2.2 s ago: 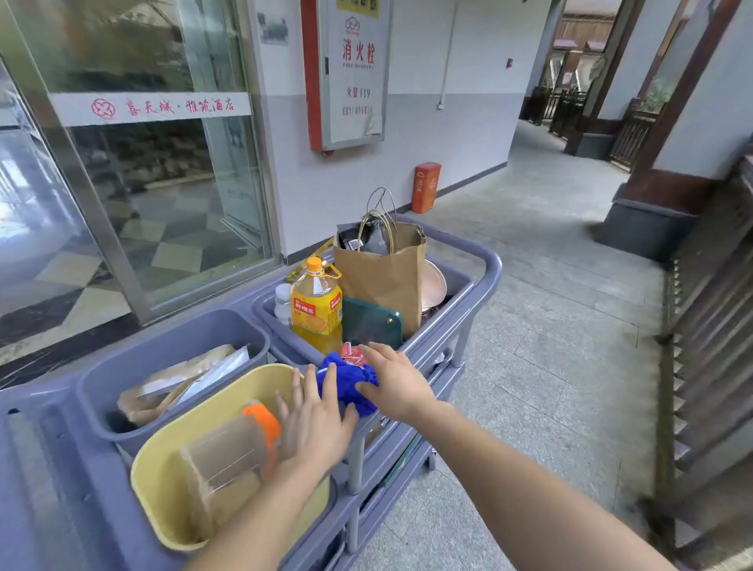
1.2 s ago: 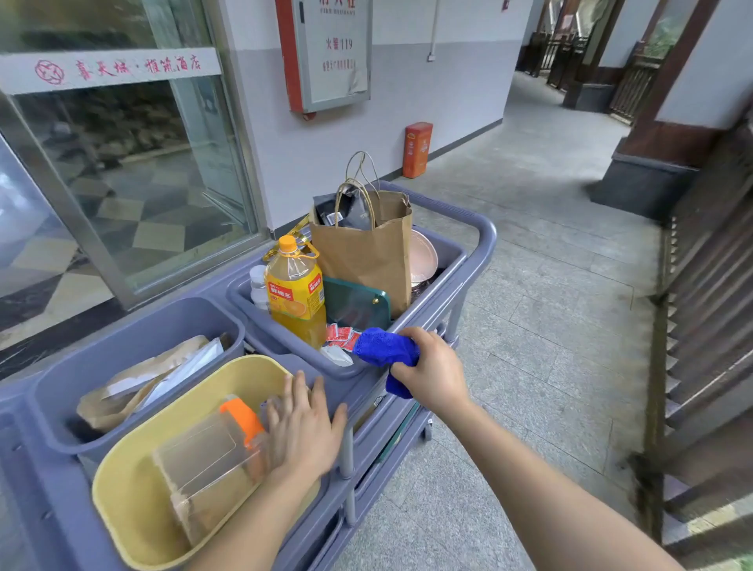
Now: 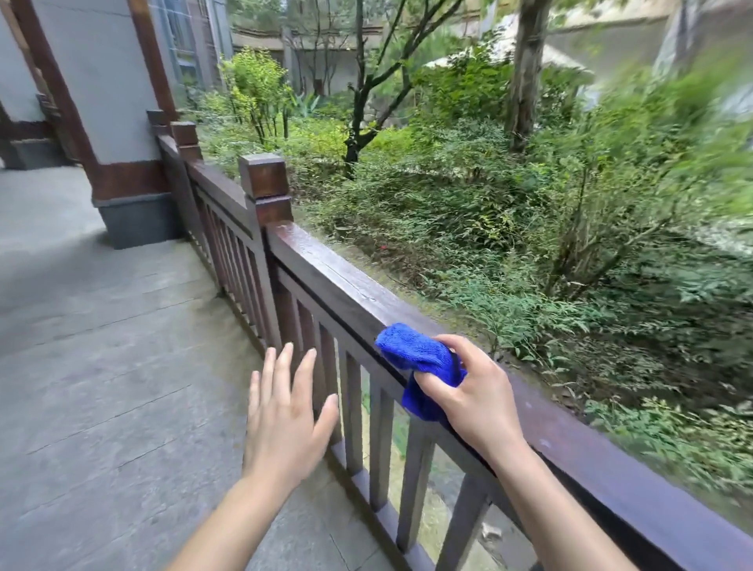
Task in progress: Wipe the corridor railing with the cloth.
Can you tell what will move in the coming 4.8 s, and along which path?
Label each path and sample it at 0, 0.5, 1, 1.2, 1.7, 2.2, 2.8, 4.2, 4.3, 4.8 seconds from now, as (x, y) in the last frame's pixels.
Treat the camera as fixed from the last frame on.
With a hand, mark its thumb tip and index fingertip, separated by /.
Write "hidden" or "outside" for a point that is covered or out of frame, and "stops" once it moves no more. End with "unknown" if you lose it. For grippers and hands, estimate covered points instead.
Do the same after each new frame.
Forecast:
blue cloth: (424, 361) (587, 386) (540, 414) (636, 476) (542, 389) (451, 353) (418, 313) (357, 288) (357, 284) (345, 271)
left hand: (331, 394)/(310, 351) (445, 347)/(441, 321) (460, 349)/(466, 342) (458, 348)/(462, 342) (457, 348)/(462, 339) (403, 324)/(403, 320) (398, 317)/(398, 316) (332, 273)/(331, 272) stops
right hand: (423, 377)/(429, 346) (573, 398)/(598, 369) (528, 429)/(552, 405) (621, 512)/(640, 489) (543, 397)/(556, 382) (440, 383)/(450, 355) (418, 323)/(424, 307) (352, 302)/(356, 286) (359, 291)/(363, 279) (342, 281)/(347, 271)

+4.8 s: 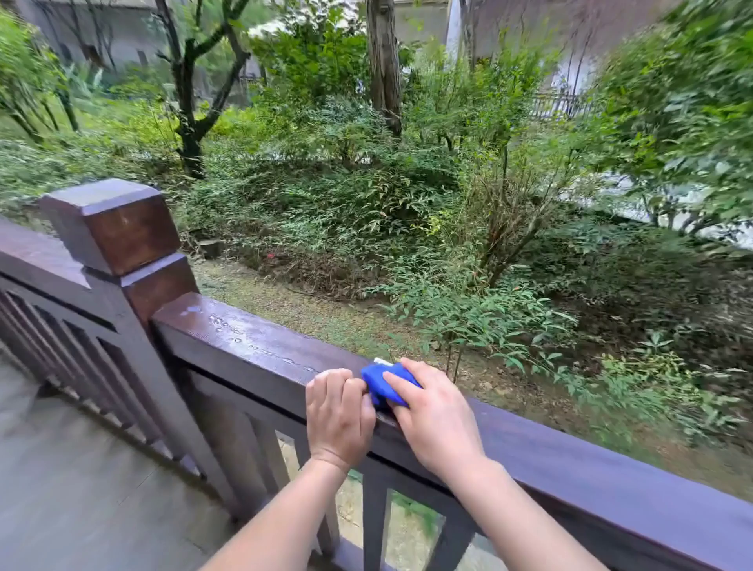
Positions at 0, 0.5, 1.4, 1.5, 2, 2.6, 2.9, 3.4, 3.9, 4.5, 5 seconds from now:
blue cloth: (386, 381) (359, 380) (284, 349) (281, 349) (282, 352) (241, 333) (236, 331) (216, 312) (185, 307) (185, 309) (188, 303)
left hand: (364, 390)/(360, 388) (303, 389)/(305, 386) (243, 354)/(242, 351) (242, 353)/(243, 351) (233, 350)/(232, 346) (134, 195)/(133, 199) (127, 191)/(131, 190) stops
right hand: (395, 405)/(390, 380) (365, 409)/(358, 384) (292, 360)/(294, 343) (291, 363)/(290, 345) (285, 379)/(281, 360) (249, 346)/(249, 330) (246, 343)/(247, 327) (222, 321)/(227, 308) (185, 330)/(184, 314) (194, 315)/(199, 313) (193, 299)/(187, 286)

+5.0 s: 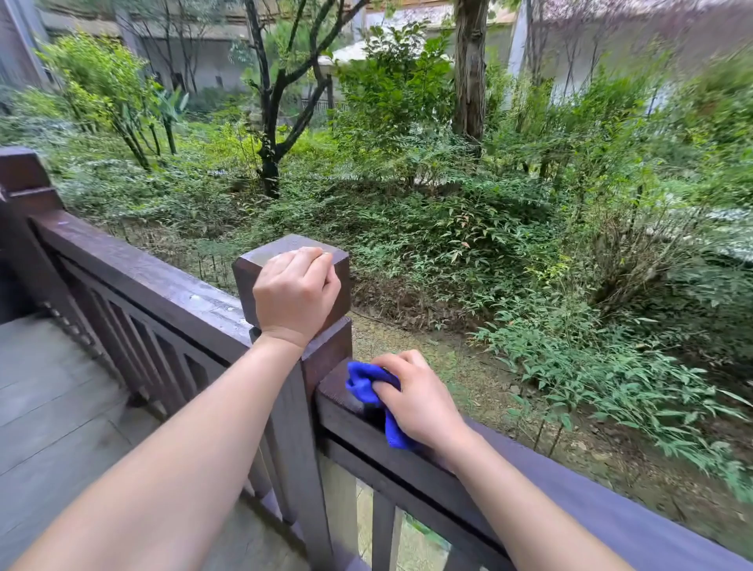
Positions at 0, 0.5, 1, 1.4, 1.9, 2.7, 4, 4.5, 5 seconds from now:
blue cloth: (374, 387) (389, 373) (409, 381) (452, 406) (346, 386) (206, 385) (245, 308) (275, 308) (225, 288)
left hand: (322, 257)/(328, 259) (323, 257)/(328, 257) (322, 259)/(328, 259) (321, 260)/(326, 264) (319, 270)/(326, 262) (135, 372)/(136, 339) (181, 282)/(195, 280) (184, 286)/(197, 285) (184, 288)/(198, 284)
right hand: (380, 383)/(370, 365) (389, 379)/(389, 376) (400, 391)/(404, 394) (445, 426)/(449, 410) (349, 406)/(350, 402) (211, 385)/(206, 381) (237, 318)/(249, 304) (267, 318)/(278, 312) (213, 295)/(228, 292)

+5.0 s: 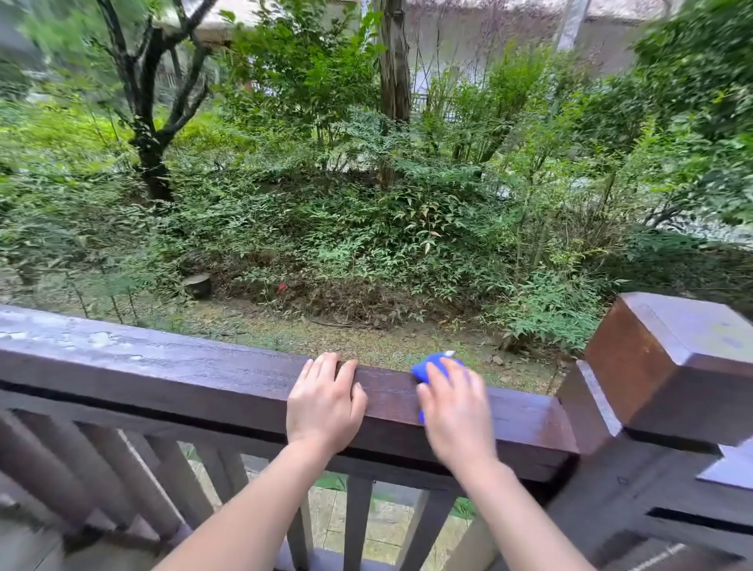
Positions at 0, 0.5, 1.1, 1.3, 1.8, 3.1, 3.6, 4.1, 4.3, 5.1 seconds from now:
blue cloth: (432, 371) (366, 374) (294, 374) (281, 358) (254, 362) (127, 330) (145, 328) (164, 325) (134, 326) (114, 327)
left hand: (353, 385)/(348, 370) (318, 378)/(320, 364) (249, 374)/(249, 368) (248, 374)/(247, 369) (226, 379)/(236, 366) outside outside outside outside outside
right hand: (426, 387)/(433, 374) (373, 387)/(371, 371) (301, 388)/(298, 376) (282, 379)/(281, 367) (261, 371)/(261, 353) (129, 341)/(134, 333) (145, 338)/(157, 327) (155, 332)/(174, 328) (133, 338)/(144, 325) (116, 342)/(122, 327)

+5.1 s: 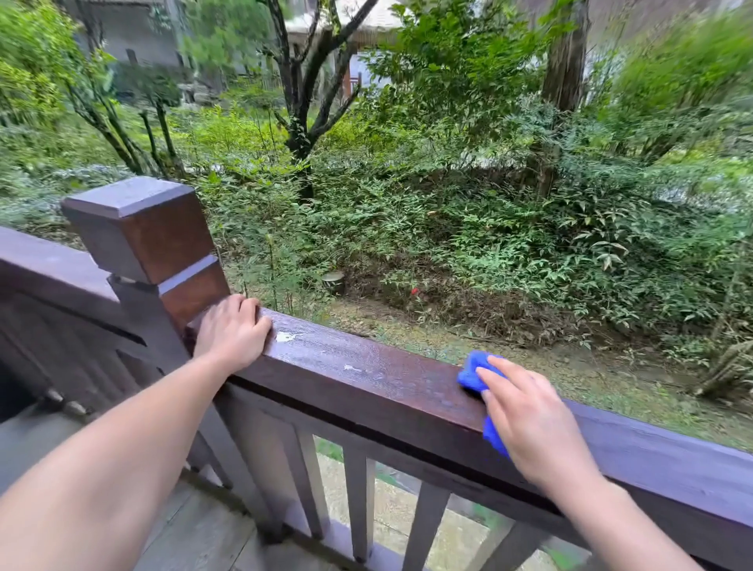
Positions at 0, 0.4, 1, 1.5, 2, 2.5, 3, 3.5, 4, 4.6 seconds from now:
blue cloth: (480, 378) (465, 368) (411, 355) (401, 366) (383, 365) (381, 351) (338, 334) (291, 341) (285, 326) (209, 315)
left hand: (263, 315)/(256, 308) (262, 314)/(256, 308) (164, 212)/(143, 196) (160, 197)/(150, 193) (161, 198)/(146, 204) (161, 201)/(151, 197) (158, 201)/(150, 193) stops
right hand: (491, 399)/(488, 378) (475, 385)/(474, 366) (419, 372)/(416, 358) (404, 385)/(403, 367) (387, 380)/(386, 375) (389, 362)/(389, 349) (340, 355)/(342, 347) (294, 353)/(294, 348) (286, 323)/(290, 323) (207, 334)/(218, 325)

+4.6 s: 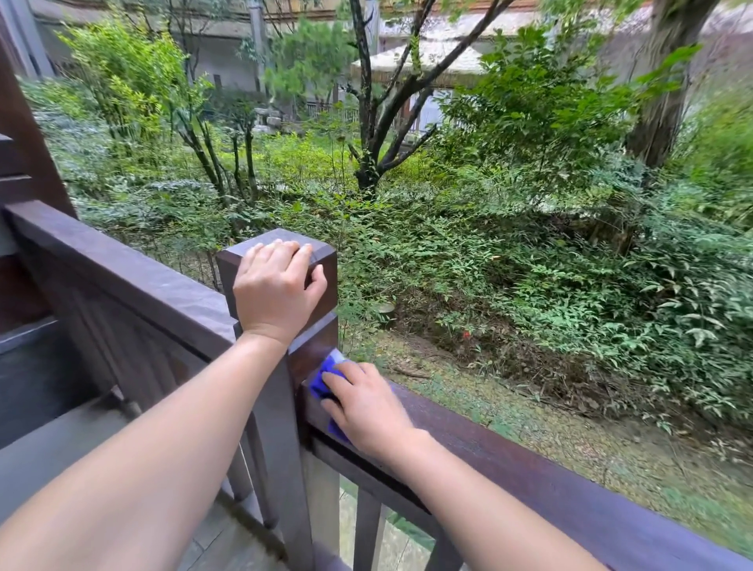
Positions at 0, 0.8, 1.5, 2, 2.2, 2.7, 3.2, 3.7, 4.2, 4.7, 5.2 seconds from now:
blue cloth: (329, 379) (368, 387) (496, 451) (593, 485) (648, 510) (648, 521) (605, 493) outside outside outside hidden
left hand: (308, 260)/(303, 249) (307, 259)/(302, 250) (431, 358)/(439, 336) (498, 444)/(493, 430) (497, 442)/(491, 427) (500, 443)/(495, 429) (503, 448)/(497, 428) (503, 446)/(497, 420) (581, 493)/(581, 445) outside unknown
right hand: (328, 401)/(335, 390) (353, 407)/(360, 384) (485, 475)/(482, 458) (580, 501)/(579, 495) (628, 531)/(626, 512) (631, 544)/(628, 521) (588, 512)/(586, 503) outside outside outside unknown

